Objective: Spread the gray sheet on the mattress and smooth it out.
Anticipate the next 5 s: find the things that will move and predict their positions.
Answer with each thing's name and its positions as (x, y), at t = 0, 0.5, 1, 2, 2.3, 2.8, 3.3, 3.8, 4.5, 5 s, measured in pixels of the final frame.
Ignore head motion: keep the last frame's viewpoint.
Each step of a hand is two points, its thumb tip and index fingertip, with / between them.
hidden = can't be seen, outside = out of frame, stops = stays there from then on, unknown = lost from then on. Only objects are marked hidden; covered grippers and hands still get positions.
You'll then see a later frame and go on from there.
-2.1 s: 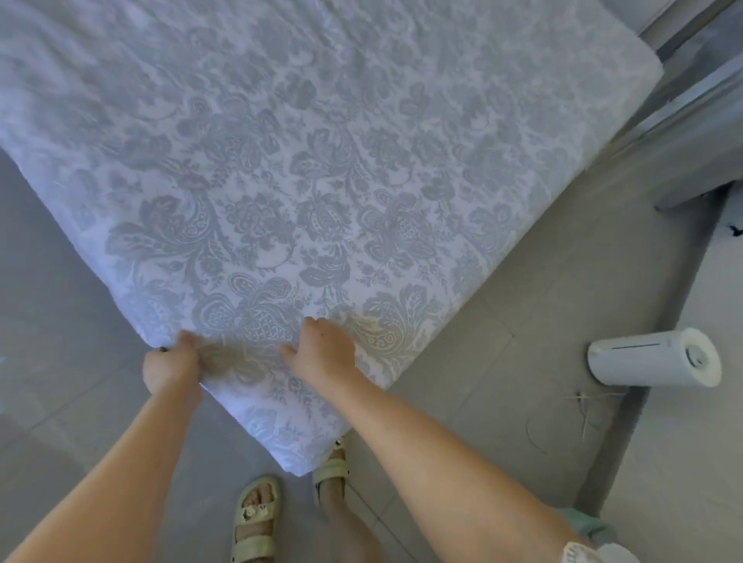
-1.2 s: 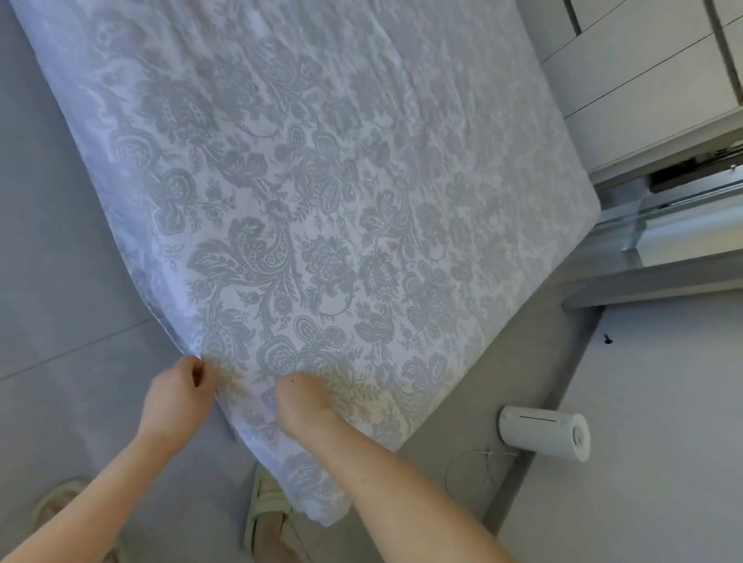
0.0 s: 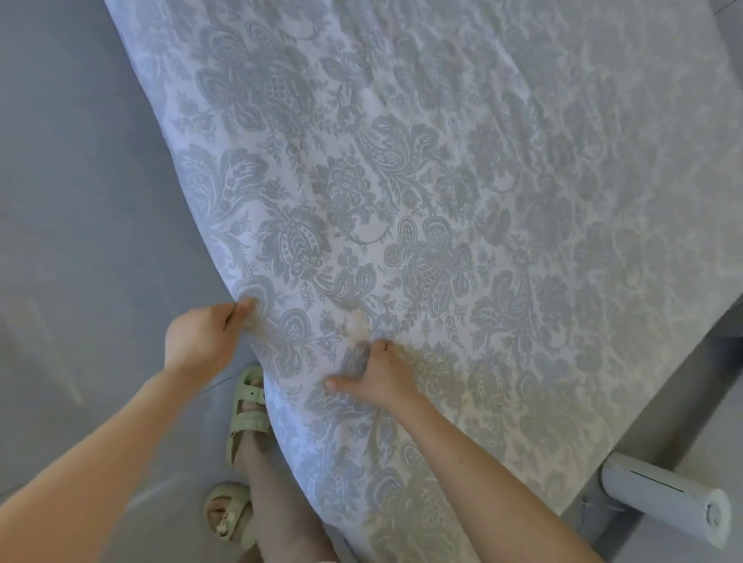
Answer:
gray floral bed sheet: (430, 209) (411, 164) (366, 77) outside outside outside outside outside outside outside
left hand: (245, 296)/(223, 335) (226, 207)/(232, 235) (171, 136)/(179, 160) outside outside outside outside outside outside outside
right hand: (324, 379)/(373, 342) (298, 285)/(333, 285) (232, 194)/(276, 202) outside/(223, 9) outside outside outside outside outside outside

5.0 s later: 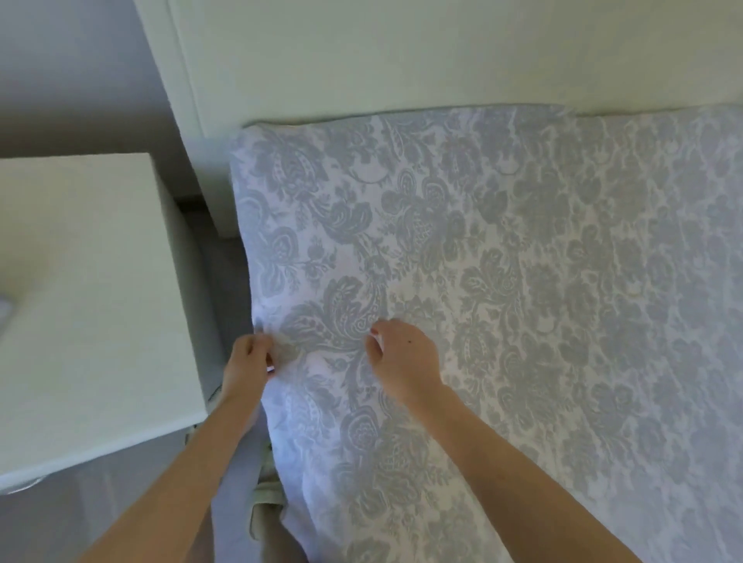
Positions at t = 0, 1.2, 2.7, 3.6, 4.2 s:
gray floral bed sheet: (511, 325) (350, 313) (361, 312) (387, 332) (379, 384)
left hand: (259, 336)/(274, 342) (264, 377)/(278, 379) (275, 343)/(315, 346) (275, 393)/(310, 394) (292, 441)/(321, 436)
right hand: (373, 331)/(376, 341) (226, 328)/(264, 307) (222, 348)/(285, 337) (253, 382)/(294, 340) (230, 460)/(287, 439)

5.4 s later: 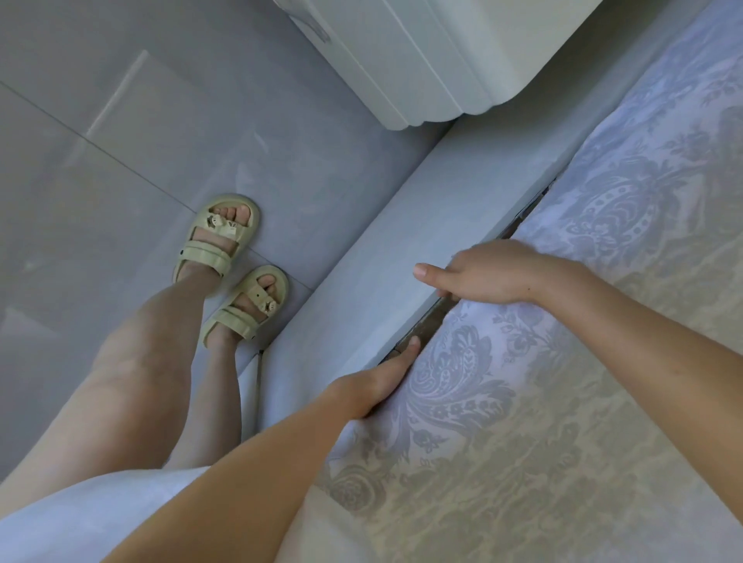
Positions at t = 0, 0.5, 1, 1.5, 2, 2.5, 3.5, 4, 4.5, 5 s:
gray floral bed sheet: (569, 406) (584, 363) (552, 428) (455, 480) outside (417, 523) outside outside outside outside
left hand: (419, 334)/(433, 372) (361, 355)/(386, 379) (317, 389)/(341, 414) (271, 451)/(284, 457) (290, 485)/(314, 493) (252, 448)/(281, 476) (198, 531)/(220, 553) outside outside outside
right hand: (408, 267)/(444, 301) (378, 316)/(415, 314) (331, 399)/(364, 411) (291, 408)/(330, 422) (276, 450)/(334, 448) (275, 447)/(327, 413) (228, 480)/(285, 472) (180, 545)/(233, 524) (171, 551)/(229, 520) (171, 542)/(231, 517)

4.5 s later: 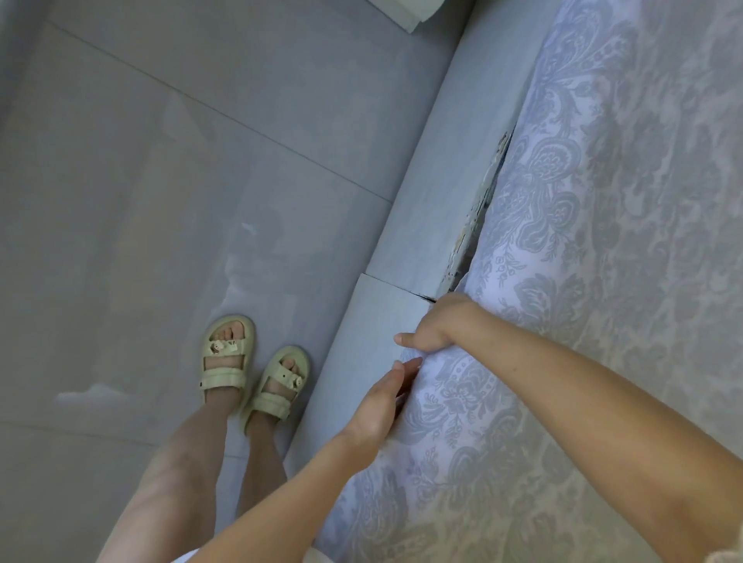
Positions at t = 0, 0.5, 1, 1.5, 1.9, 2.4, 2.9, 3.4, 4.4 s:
gray floral bed sheet: (592, 302) (543, 329) (568, 352) (556, 414) (509, 501) outside outside outside outside
left hand: (398, 365)/(427, 365) (372, 393)/(402, 426) (381, 423)/(402, 439) (356, 472)/(378, 483) (290, 529)/(315, 554) outside (300, 561)/outside outside outside
right hand: (394, 340)/(425, 330) (389, 340)/(424, 334) (382, 394)/(405, 369) (362, 467)/(388, 448) (327, 531)/(368, 509) (321, 532)/(368, 502) (325, 516)/(361, 473) (298, 561)/(349, 519) outside

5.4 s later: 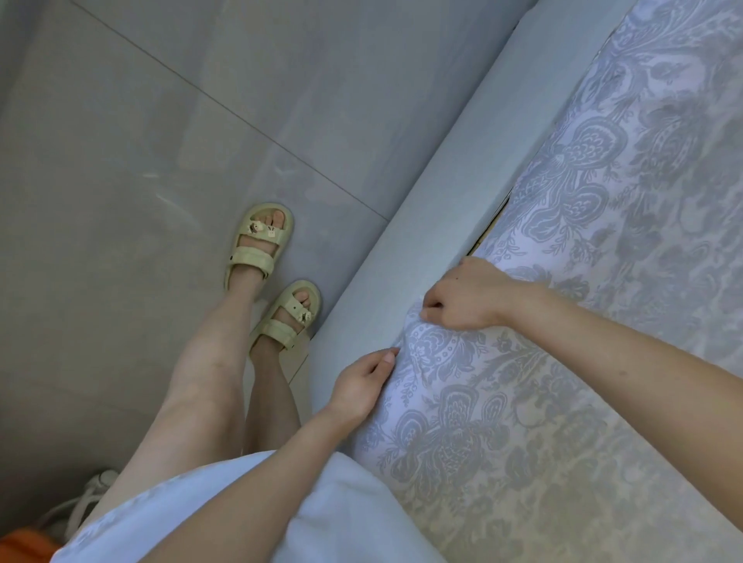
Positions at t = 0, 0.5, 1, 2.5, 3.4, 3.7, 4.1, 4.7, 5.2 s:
gray floral bed sheet: (592, 313) (594, 326) (574, 351) (578, 344) (609, 331) (661, 326) (661, 326) (661, 326) outside
left hand: (392, 350)/(408, 352) (378, 369)/(396, 388) (360, 397)/(363, 406) (355, 423)/(369, 406) (355, 411)/(367, 416) (351, 346)/(359, 347) (427, 301)/(453, 307) (733, 33)/(739, 44) (708, 7)/outside
right hand: (413, 303)/(433, 315) (392, 320)/(425, 310) (381, 307)/(423, 309) (374, 340)/(414, 329) (352, 377)/(387, 371) (426, 316)/(429, 293) (407, 432)/(404, 402) (564, 183)/(534, 222) (644, 104)/(630, 131)

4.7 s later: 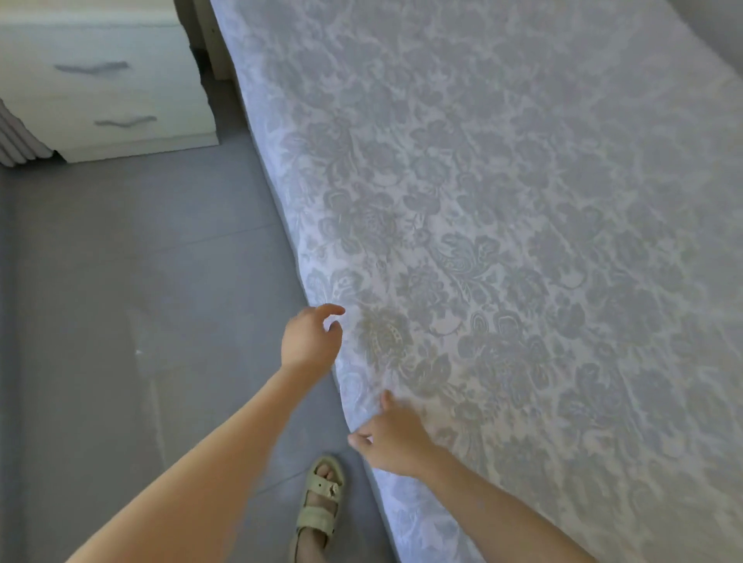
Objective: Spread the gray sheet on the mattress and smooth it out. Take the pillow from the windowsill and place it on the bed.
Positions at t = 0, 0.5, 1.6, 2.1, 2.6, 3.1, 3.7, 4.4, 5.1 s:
gray floral bed sheet: (511, 244) (466, 184) (431, 81) (401, 10) (379, 9) outside stops
left hand: (330, 320)/(342, 307) (333, 265)/(350, 237) (292, 133)/(265, 123) (276, 95)/(284, 90) (249, 70)/(265, 68) outside unknown
right hand: (355, 425)/(372, 447) (354, 327)/(373, 319) (352, 189)/(370, 183) (334, 88)/(337, 101) (264, 83)/(273, 92) outside unknown

